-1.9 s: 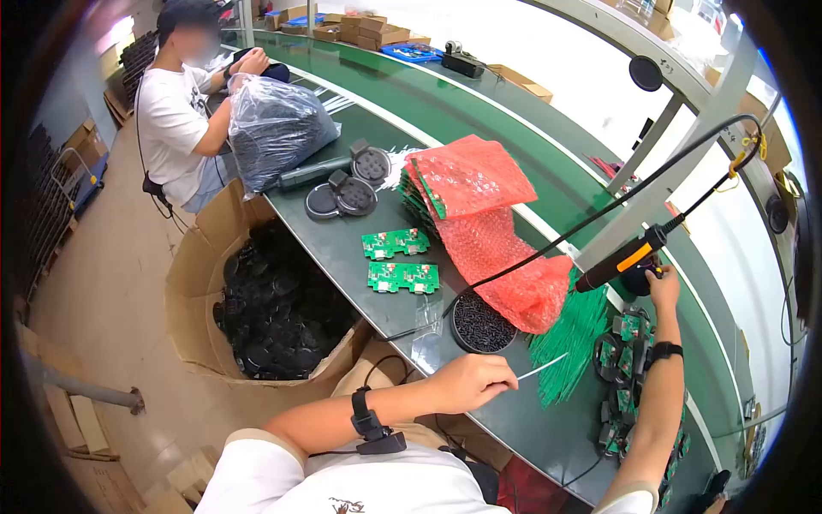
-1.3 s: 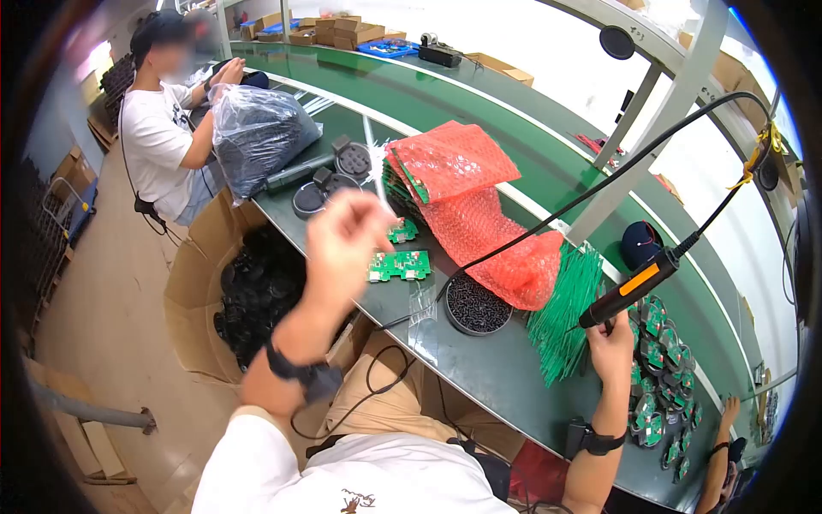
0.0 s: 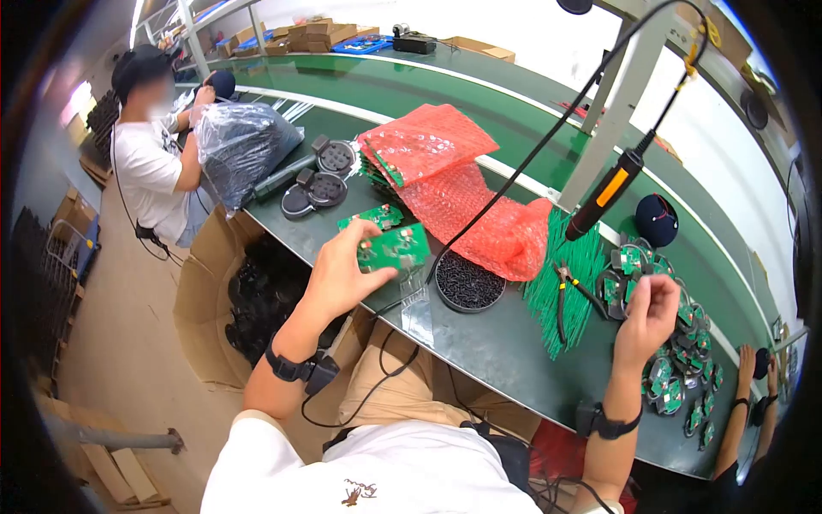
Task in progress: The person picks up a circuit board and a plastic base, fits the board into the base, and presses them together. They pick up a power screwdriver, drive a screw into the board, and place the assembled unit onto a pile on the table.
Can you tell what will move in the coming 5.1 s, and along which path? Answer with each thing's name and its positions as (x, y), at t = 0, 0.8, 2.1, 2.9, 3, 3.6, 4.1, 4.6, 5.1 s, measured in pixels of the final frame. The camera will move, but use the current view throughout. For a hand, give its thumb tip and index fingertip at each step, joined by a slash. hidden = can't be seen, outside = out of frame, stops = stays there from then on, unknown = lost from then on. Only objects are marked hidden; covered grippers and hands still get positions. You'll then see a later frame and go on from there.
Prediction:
green circuit board: (410, 245) (509, 332) (499, 336) stops
green circuit board: (376, 253) (467, 332) (385, 254) stops
left hand: (389, 270)/(370, 231) (478, 339)/(479, 316) (349, 253)/(345, 243) (280, 315)/(279, 315) (285, 324)/(286, 322) (330, 346)/(332, 345) (336, 321)/(335, 318) (357, 349)/(354, 345) (341, 356)/(343, 355)
right hand: (641, 281)/(644, 282) (488, 329)/(502, 316) (491, 329)/(498, 318) (307, 440)/(295, 438) (367, 448)/(353, 433) (479, 424)/(477, 424) (478, 419)/(476, 423) (481, 426)/(478, 427) (476, 420)/(474, 423)

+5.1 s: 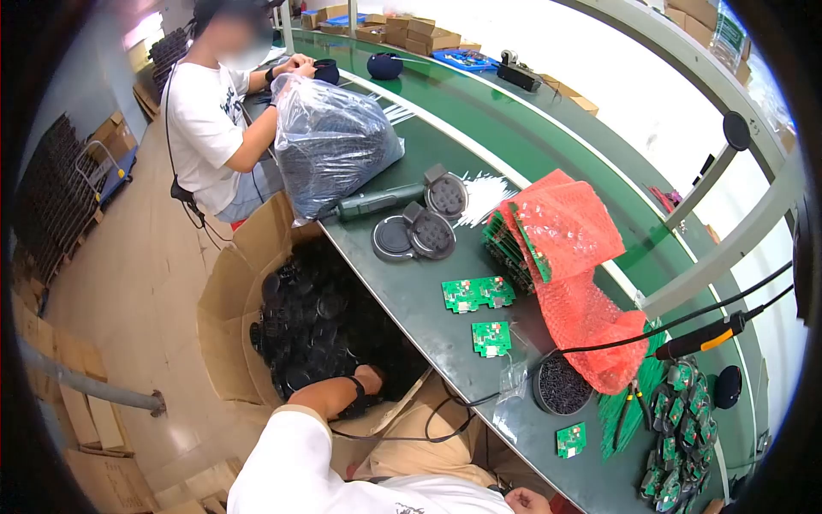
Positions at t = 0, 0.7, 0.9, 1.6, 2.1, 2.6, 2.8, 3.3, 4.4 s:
green circuit board: (570, 439) (570, 439) (570, 439) (570, 441) (581, 431) (599, 417) (597, 418) (602, 426) (565, 453)
round black plastic base: hidden hidden hidden (441, 259) (549, 442) (564, 456) (563, 457) (569, 456) (571, 454)
bunch of round black plastic bases: hidden (346, 329) (416, 268) (458, 223) stops
left hand: (370, 387)/(372, 385) (340, 321)/(342, 322) (423, 256)/(415, 260) (440, 237)/(439, 217) (546, 438)/(563, 407) (555, 451)/(575, 425) (551, 452)/(569, 424) (553, 468)/(558, 437) (548, 482)/(565, 456)
right hand: (512, 497)/(508, 498) (509, 502)/(506, 501) outside/(500, 508) (580, 444)/(598, 416) (579, 441)/(596, 429) (602, 425)/(614, 407) (603, 424)/(612, 408) (606, 433)/(615, 414) (576, 456)/(585, 445)

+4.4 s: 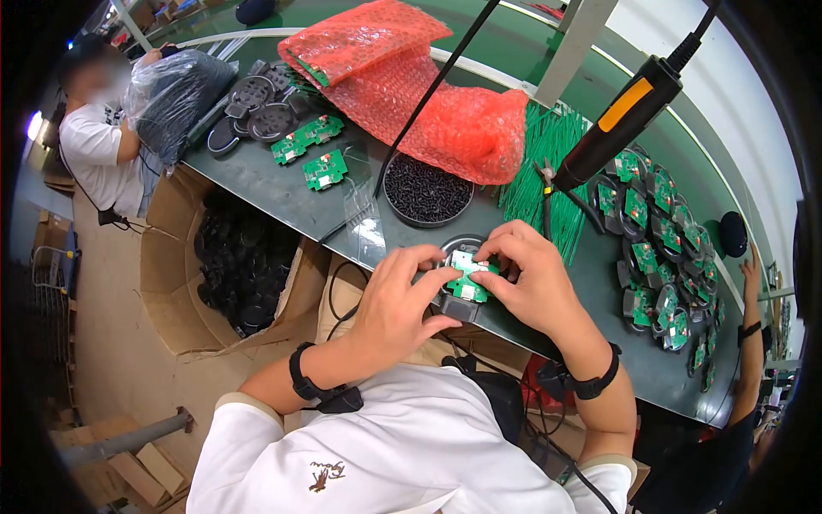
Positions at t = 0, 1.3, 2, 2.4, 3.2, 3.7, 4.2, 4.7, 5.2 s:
green circuit board: (470, 276) (476, 239) hidden hidden hidden hidden (470, 282) stops
round black plastic base: (467, 272) (472, 250) (472, 256) (470, 257) (471, 261) (470, 261) (468, 283) (464, 280) (473, 272)
left hand: (455, 320)/(450, 275) (460, 264)/(456, 230) (457, 269)/(462, 234) (455, 268)/(460, 237) (452, 267)/(456, 242) (455, 265)/(455, 238) (440, 297)/(457, 276) (449, 335)/(460, 299) (449, 328)/(464, 291)
right hand: (479, 275)/(485, 258) (483, 266)/(480, 231) (490, 251)/(476, 242) (488, 255)/(474, 244) (479, 278)/(473, 245) (480, 273)/(474, 242) (488, 305)/(477, 269) (474, 285)/(478, 257) (482, 269)/(485, 242)

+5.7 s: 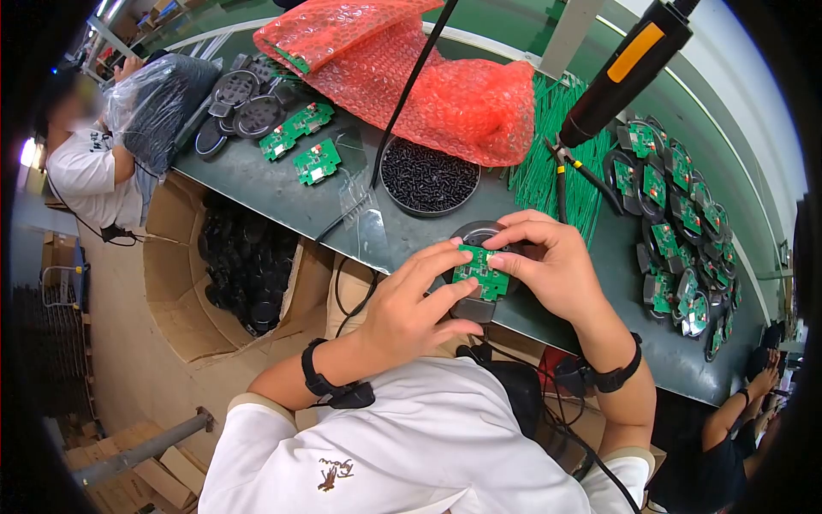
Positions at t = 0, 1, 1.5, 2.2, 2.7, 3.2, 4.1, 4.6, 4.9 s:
green circuit board: (480, 272) (483, 266) (491, 237) (485, 252) (484, 264) (485, 266) stops
round black plastic base: (482, 266) (483, 262) (486, 250) (485, 254) (484, 259) (485, 262) (480, 272) stops
black and orange power screwdriver: (627, 72) (627, 72) (627, 72) (627, 72) (627, 72) (627, 72) (618, 31) (672, 148) (662, 164)
left hand: (473, 332)/(472, 283) (472, 324)/(476, 273) (474, 267)/(474, 226) (475, 300)/(487, 267) (469, 324)/(481, 277) (467, 320)/(476, 278) (445, 180)/(434, 173) (446, 204)/(451, 186) (464, 246)/(470, 235)
right hand: (493, 261)/(488, 242) (489, 270)/(495, 242) (499, 262)/(487, 222) (524, 241)/(506, 208) (509, 254)/(501, 238) (513, 259)/(506, 246) (580, 74)/(592, 46) (580, 145)/(586, 86) (564, 133)/(563, 98)

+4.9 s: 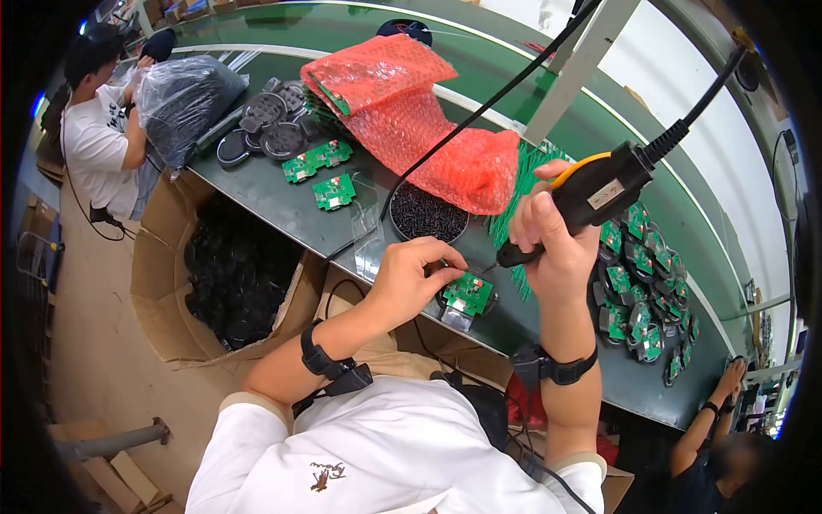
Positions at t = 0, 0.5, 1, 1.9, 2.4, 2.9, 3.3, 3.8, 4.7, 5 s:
green circuit board: (467, 293) (467, 293) (468, 293) (468, 290) (469, 291) (467, 290) (472, 282) (491, 299) (609, 313) (645, 345)
round black plastic base: (466, 294) (466, 294) (467, 294) (466, 292) (467, 293) (466, 291) (472, 288) (484, 306) (607, 316) (699, 300)
black and orange power screwdriver: (581, 200) (575, 206) (563, 210) (551, 206) (549, 205) (587, 196) (621, 107) stops
left hand: (454, 273)/(460, 264) (460, 275)/(466, 260) (459, 285)/(465, 260) (464, 297)/(465, 263) (464, 294)/(465, 260) (458, 307)/(466, 258) (453, 309)/(465, 273) (470, 318)/(478, 289) (470, 290)/(478, 273) (472, 298)/(478, 290)
right hand: (538, 189)/(539, 167) (522, 201)/(535, 173) (490, 207)/(511, 188) (478, 206)/(498, 179) (472, 210)/(488, 204) (530, 186)/(550, 159) (500, 317)/(511, 277) (507, 320)/(510, 301) (625, 339)/(635, 332) (706, 325)/(709, 324)

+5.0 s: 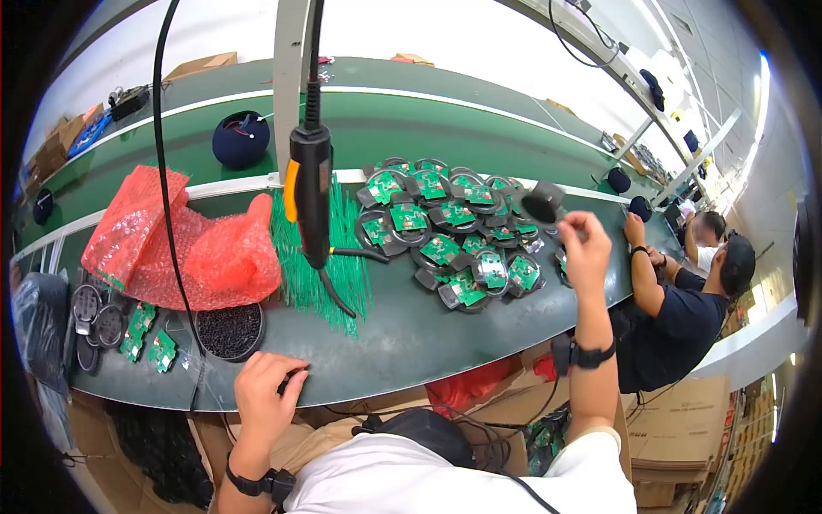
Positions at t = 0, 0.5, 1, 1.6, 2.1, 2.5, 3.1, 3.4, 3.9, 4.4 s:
green circuit board: (523, 280) (568, 266) (570, 259) (577, 239) stops
round black plastic base: (539, 207) (569, 267) (571, 261) (577, 241) stops
black and yellow cutting pliers: (334, 263) (334, 263) (334, 263) (346, 174) (358, 117) (338, 133) (348, 128) (355, 127) (468, 123) (481, 158)
white zip tie piece: (266, 117) (266, 117) (266, 117) (266, 117) (266, 117) (266, 117) (369, 76) (474, 110) stops
right hand: (562, 225)/(565, 221) (599, 253)/(601, 253) (483, 187)/(486, 185) (330, 244)/(339, 234) (351, 116)/(356, 117) (334, 139)/(336, 145) (337, 137)/(346, 141) (344, 135)/(357, 141) (456, 133)/(461, 134) (481, 163)/(477, 161)

